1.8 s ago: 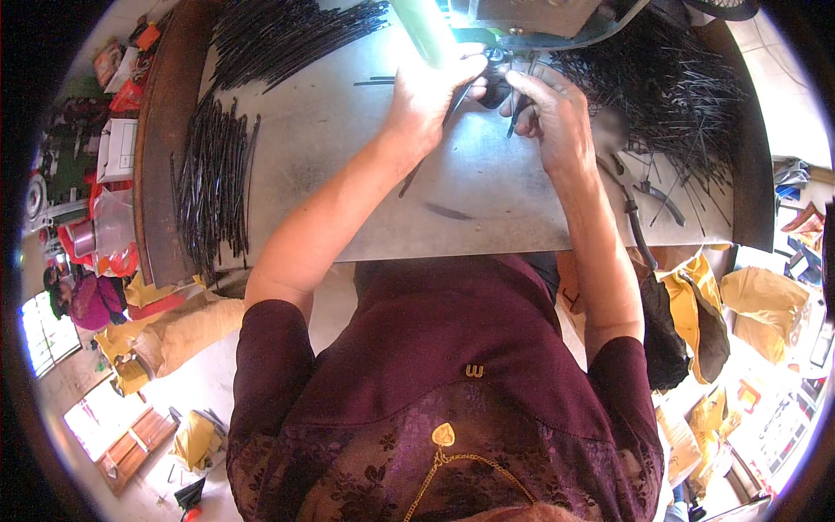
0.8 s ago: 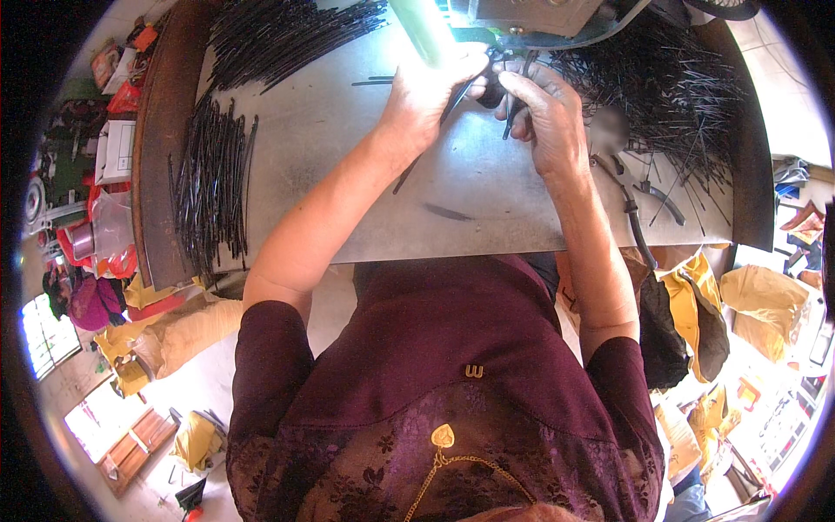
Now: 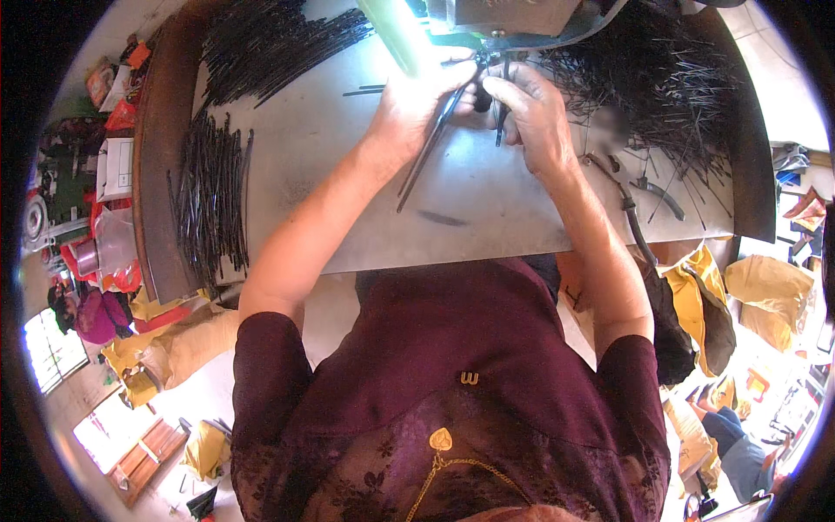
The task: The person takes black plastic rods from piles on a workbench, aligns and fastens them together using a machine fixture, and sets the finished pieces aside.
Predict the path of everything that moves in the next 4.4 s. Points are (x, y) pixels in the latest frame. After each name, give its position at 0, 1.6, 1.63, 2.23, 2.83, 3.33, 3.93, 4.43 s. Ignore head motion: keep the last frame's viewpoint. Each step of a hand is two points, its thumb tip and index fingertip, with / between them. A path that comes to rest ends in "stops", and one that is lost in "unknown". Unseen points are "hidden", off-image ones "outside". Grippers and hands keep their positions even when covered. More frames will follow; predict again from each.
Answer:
long black hinged rib assembly: (434, 141) (440, 153) (440, 153) (436, 150) (438, 107) (481, 73) (455, 76) (430, 100)
short black rod with wire: (502, 107) (479, 67) (477, 70) hidden hidden hidden hidden hidden
left hand: (468, 68)/(477, 60) (440, 104)/(439, 86) (438, 113)/(436, 94) (448, 145)/(445, 110) (427, 126)/(432, 96) (360, 63)/(362, 58) (397, 73)/(389, 65) (389, 101)/(380, 97)
right hand: (492, 79)/(485, 85) (474, 77)/(478, 77) (470, 79)/(478, 76) (451, 107)/(467, 82) (473, 96)/(474, 93) (513, 64)/(506, 65) (535, 100)/(529, 92) (714, 78)/(705, 69)

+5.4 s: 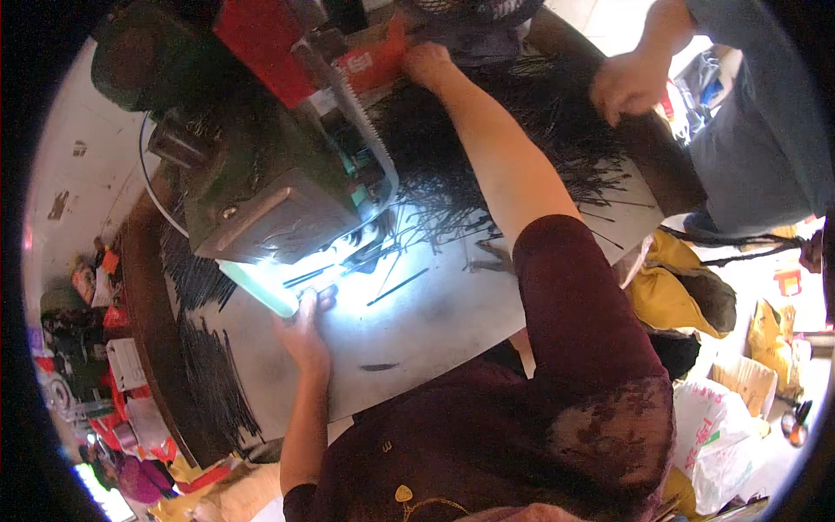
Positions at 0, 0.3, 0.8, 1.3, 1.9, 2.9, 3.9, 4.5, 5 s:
long black hinged rib assembly: (333, 274) (326, 279) (333, 273) (326, 267) (317, 259) (327, 277) (339, 258) (341, 250) (329, 251)
short black rod: (398, 287) (398, 287) (398, 287) (398, 287) (398, 287) (413, 269) (384, 235) (394, 224) (389, 228)
left hand: (310, 292)/(299, 291) (313, 288)/(304, 279) (313, 286)/(303, 284) (306, 281)/(297, 277) (287, 284)/(282, 281) (300, 304)/(298, 299) (316, 270)/(307, 261) (314, 267)/(311, 257) (312, 252)/(309, 240)
right hand: (409, 64)/(412, 64) (419, 62)/(416, 54) (552, 76)/(556, 66) (646, 95)/(626, 80) (480, 329)/(452, 320) (433, 256)/(405, 253) (383, 237)/(386, 231) (388, 227)/(389, 217) (387, 226)/(390, 219)

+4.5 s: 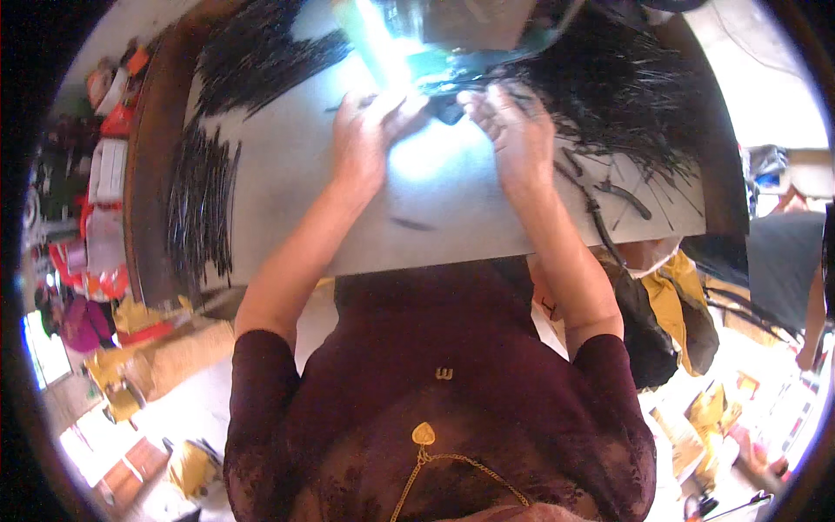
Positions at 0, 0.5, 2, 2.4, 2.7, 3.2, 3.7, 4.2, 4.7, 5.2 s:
left hand: (394, 93)/(390, 88) (397, 81)/(395, 71) (395, 85)/(385, 70) (401, 82)/(403, 80) (397, 81)/(395, 73) (416, 82)/(421, 76) stops
right hand: (495, 88)/(492, 83) (498, 85)/(497, 83) (490, 86)/(489, 86) (500, 84)/(500, 83) (500, 84)/(503, 82) (506, 89)/(511, 85) (504, 88)/(508, 84) (504, 87)/(508, 82) (508, 84)/(510, 80) (503, 75)/(497, 74)

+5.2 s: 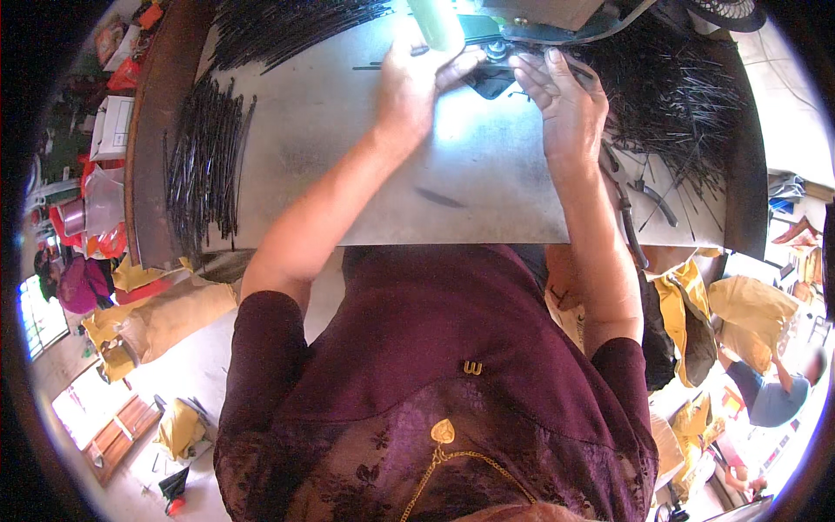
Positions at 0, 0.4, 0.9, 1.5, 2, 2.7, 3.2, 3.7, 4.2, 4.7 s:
long black hinged rib assembly: (463, 51) (464, 49) (449, 55) (394, 122) (410, 124) (419, 127) (435, 132) (436, 127) (441, 131) (422, 127)
long thin black wire: hidden hidden hidden (670, 186) (688, 193) (592, 127) (492, 73) (505, 150) (504, 151) (527, 152)
left hand: (455, 43)/(459, 40) (458, 44)/(457, 38) (442, 34)/(425, 16) (398, 35)/(405, 28) (410, 43)/(416, 35) (423, 44)/(432, 44) (461, 56)/(471, 52) (483, 44)/(488, 41) stops
right hand: (555, 54)/(546, 52) (558, 54)/(548, 49) (573, 49)/(556, 42) (689, 178)/(695, 180) (698, 155)/(702, 154) (604, 139)/(600, 125) (510, 93)/(511, 88) (504, 55)/(497, 67) (509, 55)/(499, 62) (504, 49)/(503, 61)

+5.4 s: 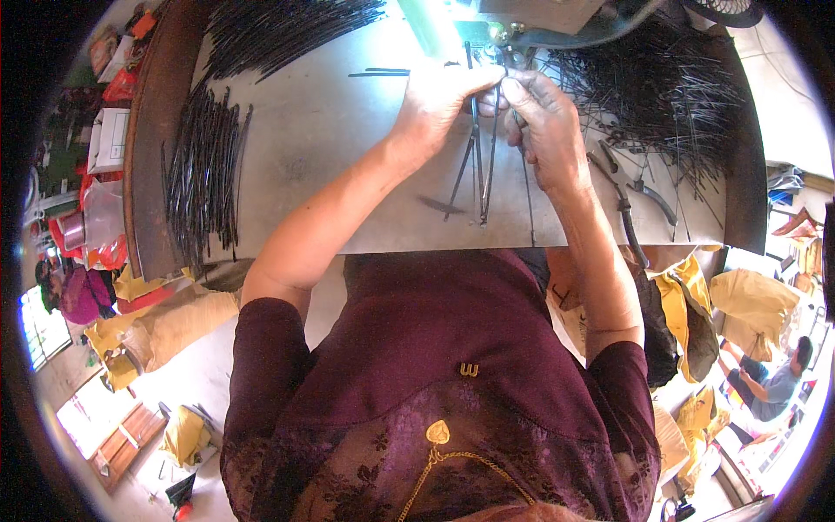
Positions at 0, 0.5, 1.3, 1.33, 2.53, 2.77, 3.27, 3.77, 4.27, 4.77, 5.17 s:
long black hinged rib assembly: (480, 150) (490, 136) (491, 139) (490, 140) hidden hidden hidden hidden hidden hidden hidden
long thin black wire: (524, 163) (529, 146) (530, 148) (528, 150) hidden hidden hidden hidden hidden hidden hidden
short thin hooked wire: hidden hidden hidden hidden (555, 105) (524, 116) (512, 175) (506, 65) (506, 65) (517, 74) (523, 93)
short black rod: (380, 74) (380, 74) (380, 74) (380, 74) (380, 74) (433, 87) (457, 72) (475, 64) (474, 64) (472, 73) (461, 83)
left hand: (494, 73)/(500, 84) (494, 63)/(495, 63) (496, 59)/(495, 57) (496, 59)/(494, 57) (407, 66)/(402, 57) (423, 88)/(424, 93) (454, 63)/(469, 67) (474, 59)/(485, 50) (474, 60)/(484, 57) (481, 66)/(481, 53) (494, 101)/(493, 89)
right hand: (512, 83)/(502, 84) (511, 68)/(497, 71) (508, 69)/(497, 78) (509, 69)/(499, 80) (562, 117)/(557, 105) (530, 131)/(523, 120) (528, 179)/(530, 165) (509, 87)/(511, 67) (508, 82)/(510, 64) (516, 87)/(514, 71) (541, 102)/(532, 88)

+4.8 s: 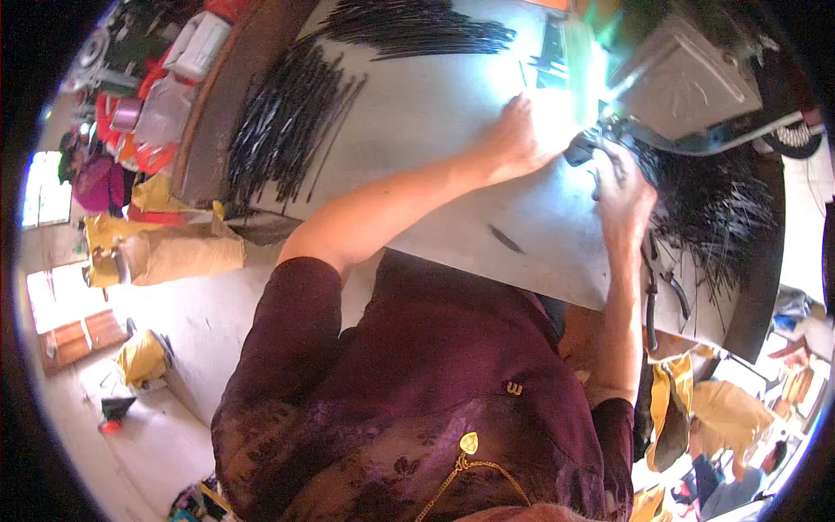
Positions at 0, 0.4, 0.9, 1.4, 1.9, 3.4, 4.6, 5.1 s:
short thin hooked wire: (603, 146) (603, 165) (523, 231) (616, 143) (620, 141) (609, 141) hidden hidden
short black rod: (581, 137) (580, 147) (535, 240) (591, 171) (592, 169) (583, 168) (579, 164) (591, 165)
long black rib rod: hidden hidden (469, 56) (516, 167) (530, 176) (537, 180) (541, 193) (556, 180)
left hand: (579, 130)/(581, 118) (584, 165)/(585, 154) (481, 58)/(477, 50) (576, 127)/(580, 120) (584, 130)/(591, 120) (586, 128)/(592, 135) (554, 191)/(558, 162) (559, 189)/(569, 168)
right hand: (599, 158)/(600, 143) (617, 178)/(611, 162) (546, 239)/(545, 209) (602, 143)/(590, 145) (603, 144)/(593, 142) (591, 144)/(585, 143) (583, 152)/(579, 146) (596, 158)/(595, 155)

